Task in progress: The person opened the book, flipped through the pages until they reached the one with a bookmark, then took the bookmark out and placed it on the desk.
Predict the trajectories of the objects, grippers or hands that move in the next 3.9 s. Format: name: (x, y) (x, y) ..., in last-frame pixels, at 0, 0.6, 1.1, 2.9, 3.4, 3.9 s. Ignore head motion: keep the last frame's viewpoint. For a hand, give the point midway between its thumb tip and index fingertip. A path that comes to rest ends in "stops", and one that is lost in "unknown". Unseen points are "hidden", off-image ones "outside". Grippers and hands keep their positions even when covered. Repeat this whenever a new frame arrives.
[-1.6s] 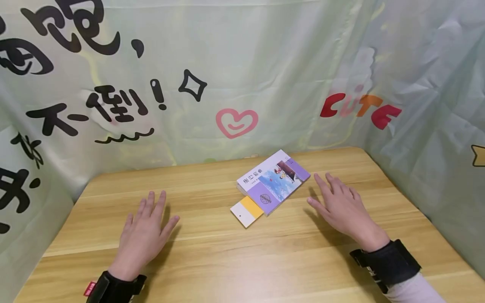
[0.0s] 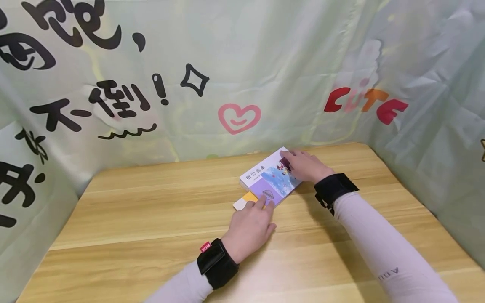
purple and white paperback book: (273, 178) (272, 179) (271, 183) (267, 205) (263, 211) (258, 218)
left hand: (278, 216) (276, 214) (271, 215) (239, 219) (231, 216) (230, 212)
right hand: (289, 160) (285, 161) (286, 167) (293, 196) (301, 203) (301, 216)

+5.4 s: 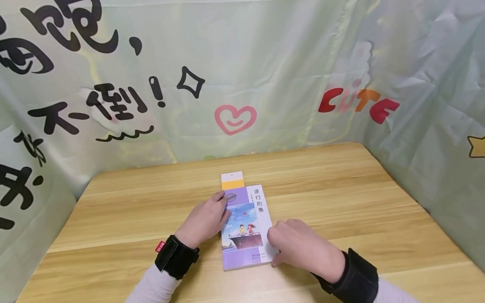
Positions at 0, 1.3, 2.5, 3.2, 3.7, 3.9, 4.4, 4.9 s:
purple and white paperback book: (247, 226) (248, 224) (252, 225) (257, 225) stops
left hand: (233, 206) (234, 220) (239, 229) (244, 227) (242, 226) (244, 227) (248, 232) (249, 220)
right hand: (280, 261) (277, 225) (278, 225) (282, 222) (282, 218) (284, 216) (286, 213) (282, 209)

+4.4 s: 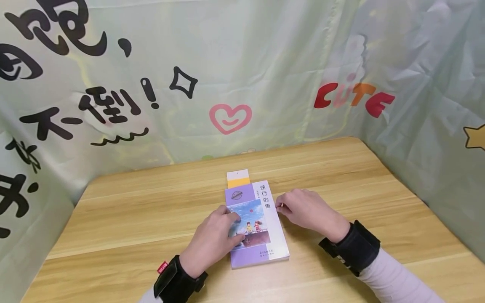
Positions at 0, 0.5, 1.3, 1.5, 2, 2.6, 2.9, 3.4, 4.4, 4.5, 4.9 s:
purple and white paperback book: (256, 223) (255, 222) (255, 222) (255, 222) (253, 222) (252, 222) (251, 222) (250, 223) (240, 223) (239, 223) (235, 224)
left hand: (246, 231) (247, 219) (248, 208) (247, 205) (245, 198) (244, 197) (241, 195) (233, 196) (210, 205) (209, 207) (208, 216)
right hand: (284, 211) (280, 207) (267, 208) (264, 210) (255, 215) (248, 224) (246, 224) (245, 225) (268, 228) stops

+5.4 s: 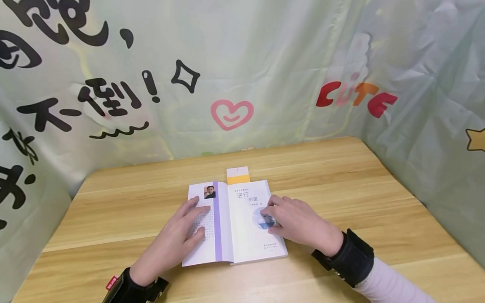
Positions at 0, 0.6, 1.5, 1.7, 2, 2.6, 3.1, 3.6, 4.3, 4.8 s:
left hand: (210, 221) (210, 225) (215, 227) (216, 227) (217, 228) (219, 230) (220, 230) (220, 230) (215, 234) (215, 235)
right hand: (270, 226) (271, 226) (272, 230) (273, 228) (274, 228) (277, 226) (278, 228) (279, 227) (282, 221) (283, 222)

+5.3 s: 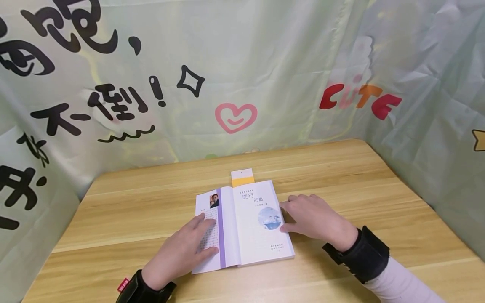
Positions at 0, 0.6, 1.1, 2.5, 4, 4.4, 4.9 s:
right hand: (286, 221) (278, 201) (272, 188) (279, 205) (287, 200) (281, 194) (277, 193)

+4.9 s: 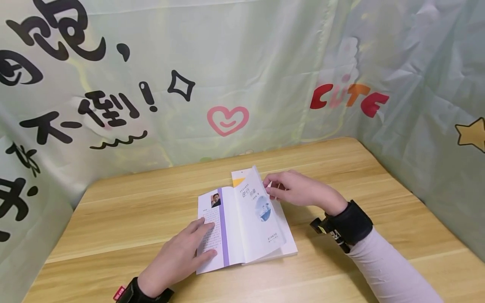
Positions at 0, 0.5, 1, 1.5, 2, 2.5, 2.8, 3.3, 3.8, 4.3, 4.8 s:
left hand: (218, 240) (216, 240) (215, 241) (214, 242) (213, 243) (212, 243) (212, 243) (209, 242) (203, 236) stops
right hand: (270, 193) (263, 199) (255, 207) (250, 213) (247, 217) (244, 222) (242, 224) (241, 229) (241, 235) (240, 239) (240, 240)

